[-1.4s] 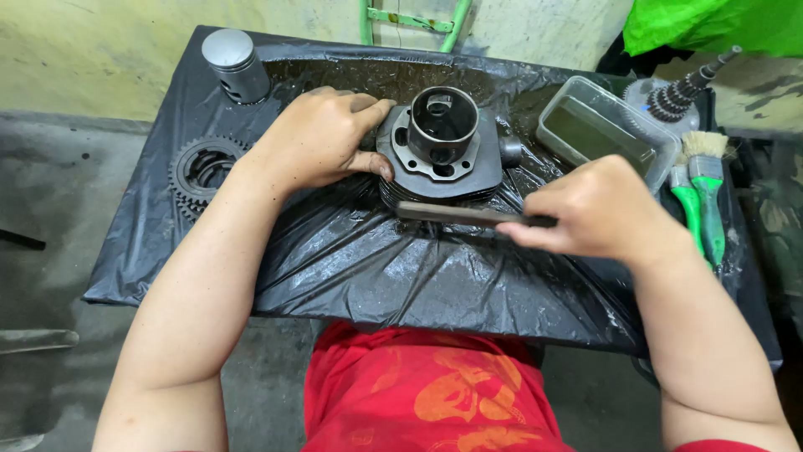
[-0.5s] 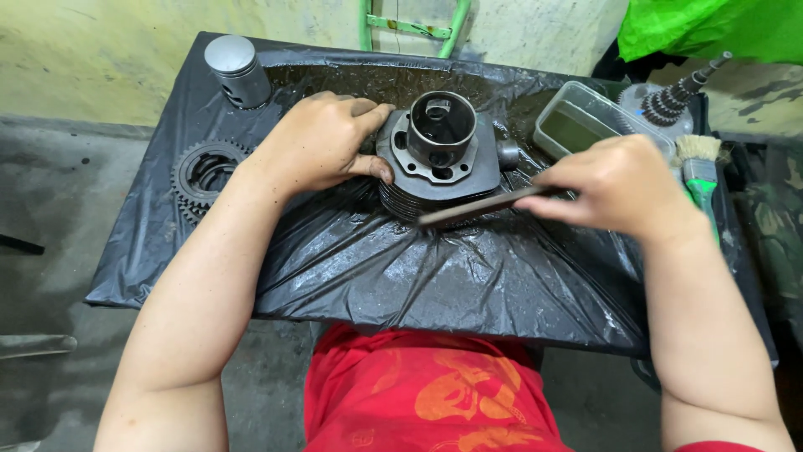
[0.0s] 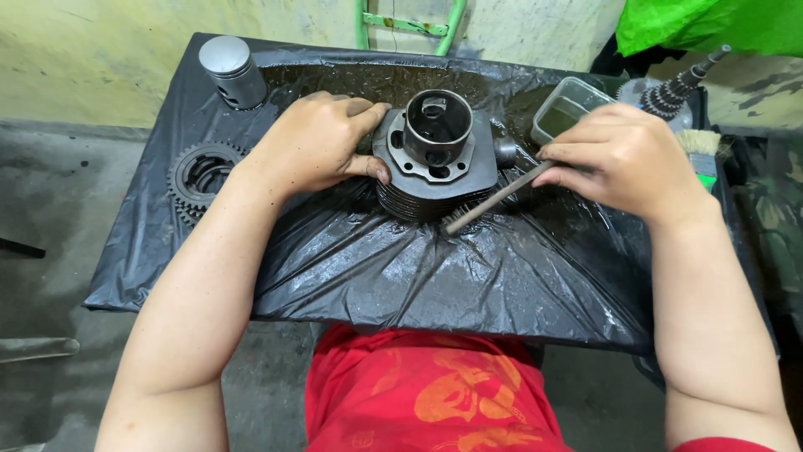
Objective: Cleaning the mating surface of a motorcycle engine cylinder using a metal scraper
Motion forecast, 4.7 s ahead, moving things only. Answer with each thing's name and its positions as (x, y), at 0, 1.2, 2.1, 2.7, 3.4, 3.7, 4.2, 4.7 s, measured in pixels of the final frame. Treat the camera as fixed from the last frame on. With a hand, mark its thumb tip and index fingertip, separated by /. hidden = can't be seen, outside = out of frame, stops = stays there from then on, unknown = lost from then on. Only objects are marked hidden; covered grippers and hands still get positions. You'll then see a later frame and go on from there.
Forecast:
wooden-handled wire brush: (508, 191) (481, 205) (491, 204) (493, 200) (482, 205) (467, 209) (464, 212) (457, 212)
right hand: (535, 178)/(546, 155) (513, 209)/(552, 199) (522, 212)/(568, 201) (521, 206)/(568, 192) (511, 208)/(557, 195) (496, 211)/(526, 199) (495, 215)/(527, 203) (487, 217)/(519, 206)

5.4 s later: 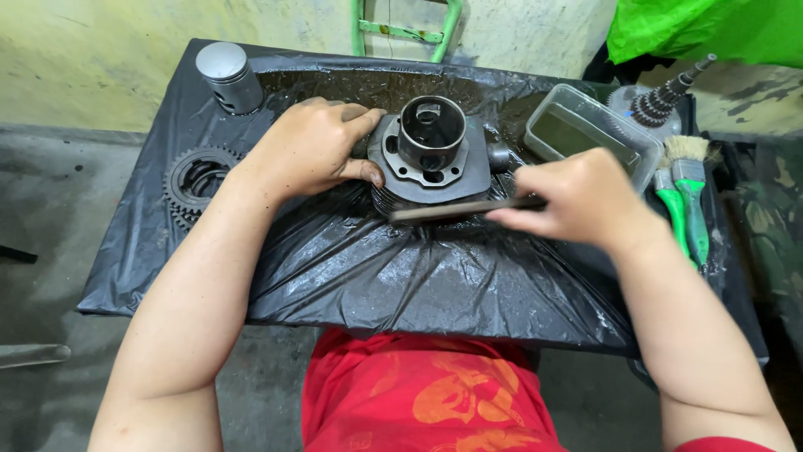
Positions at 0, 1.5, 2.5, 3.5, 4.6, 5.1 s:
wooden-handled wire brush: (469, 207) (458, 216) (477, 210) (471, 206) (470, 200) (482, 195)
right hand: (497, 214)/(529, 199) (494, 213)/(521, 200) (511, 210)/(527, 195) (499, 215)/(539, 205) (507, 197)/(526, 183) (510, 196)/(534, 172)

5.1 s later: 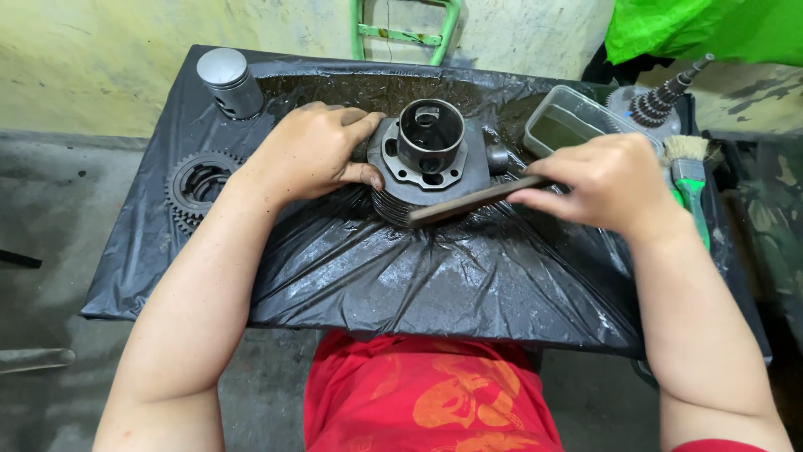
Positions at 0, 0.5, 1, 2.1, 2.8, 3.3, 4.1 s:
wooden-handled wire brush: (482, 196) (485, 193) (488, 193) (470, 217) (468, 212) (452, 217) (470, 211)
right hand: (510, 197)/(534, 173) (512, 191)/(552, 166) (513, 192)/(573, 170) (500, 221)/(513, 203) (499, 217)/(516, 204) (488, 226)/(510, 213) (496, 214)/(536, 204)

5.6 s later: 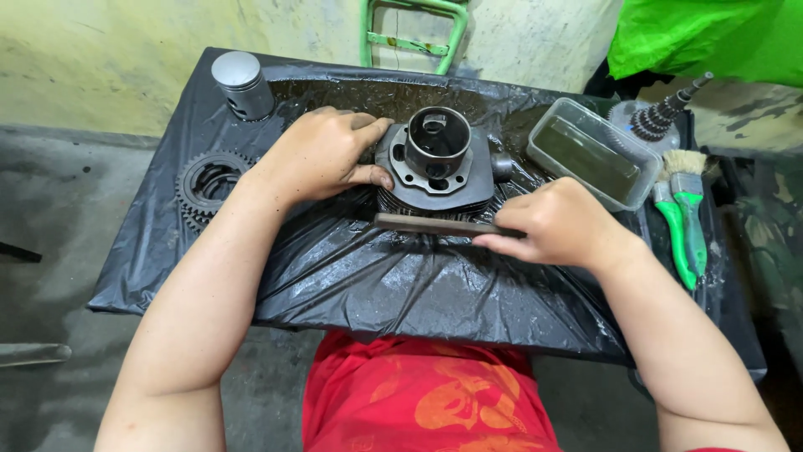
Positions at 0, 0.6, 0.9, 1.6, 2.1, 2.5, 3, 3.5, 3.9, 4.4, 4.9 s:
wooden-handled wire brush: (449, 227) (475, 217) (455, 221) (479, 212) (467, 217) (477, 216) (460, 222) (447, 225) (466, 223) (460, 226) (471, 225)
left hand: (397, 189)/(387, 127) (396, 187)/(387, 128) (396, 188)/(387, 128) (396, 186)/(386, 123) (395, 187)/(387, 124) (397, 186)/(389, 122) (399, 184)/(386, 128) (398, 183)/(386, 127) (397, 186)/(387, 124) (395, 196)/(387, 126) (391, 209)/(387, 127)
right hand: (482, 241)/(509, 234) (507, 223)/(526, 211) (485, 231)/(504, 225) (507, 214)/(529, 198) (493, 221)/(527, 210) (505, 220)/(525, 204) (494, 233)/(518, 226) (481, 237)/(508, 235) (493, 229)/(528, 224) (487, 232)/(511, 225) (504, 234)/(530, 222)

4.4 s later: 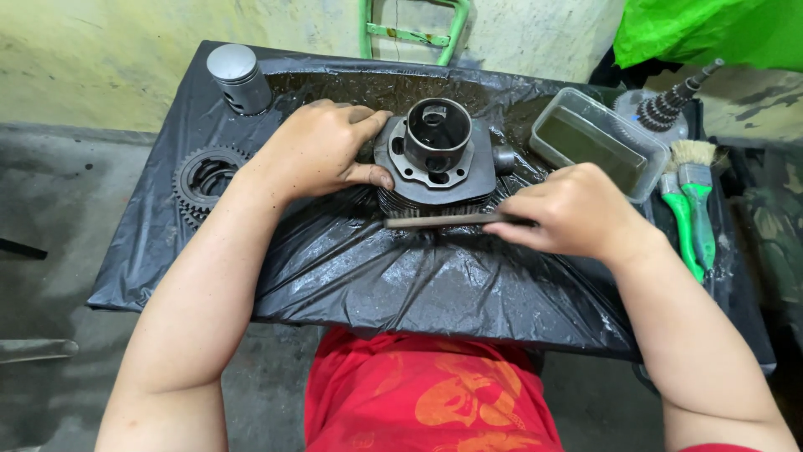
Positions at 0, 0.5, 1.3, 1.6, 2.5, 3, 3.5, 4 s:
wooden-handled wire brush: (460, 220) (473, 219) (490, 205) (504, 197) (507, 205) (471, 216) (464, 220) (465, 224)
right hand: (489, 226)/(513, 219) (506, 228)/(532, 215) (513, 205)/(533, 189) (534, 183)/(544, 166) (533, 209)/(565, 196) (494, 224)/(541, 215) (488, 231)/(534, 223) (490, 237)/(535, 229)

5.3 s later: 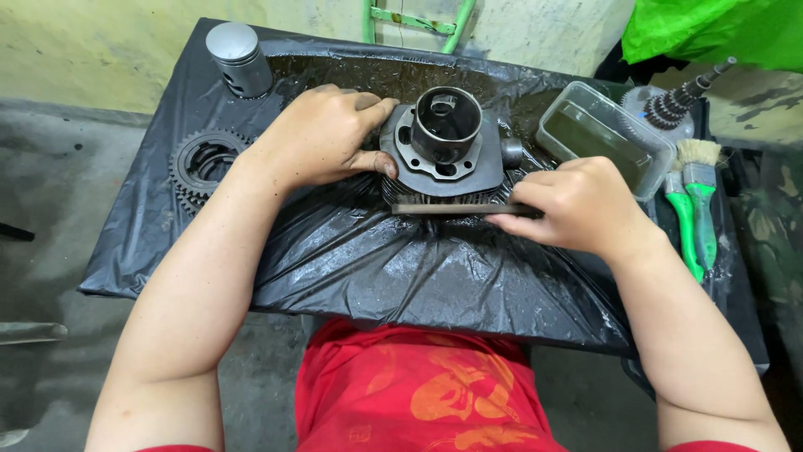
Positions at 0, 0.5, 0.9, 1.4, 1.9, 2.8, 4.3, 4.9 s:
wooden-handled wire brush: (467, 208) (459, 204) (467, 206) (484, 199) (473, 204) (469, 204) (509, 192) (484, 205)
right hand: (492, 216)/(539, 209) (482, 209)/(536, 206) (491, 214)/(540, 211) (507, 203)/(524, 183) (500, 209)/(544, 201) (505, 213)/(540, 207) (541, 188)/(557, 172) (510, 212)/(529, 198)

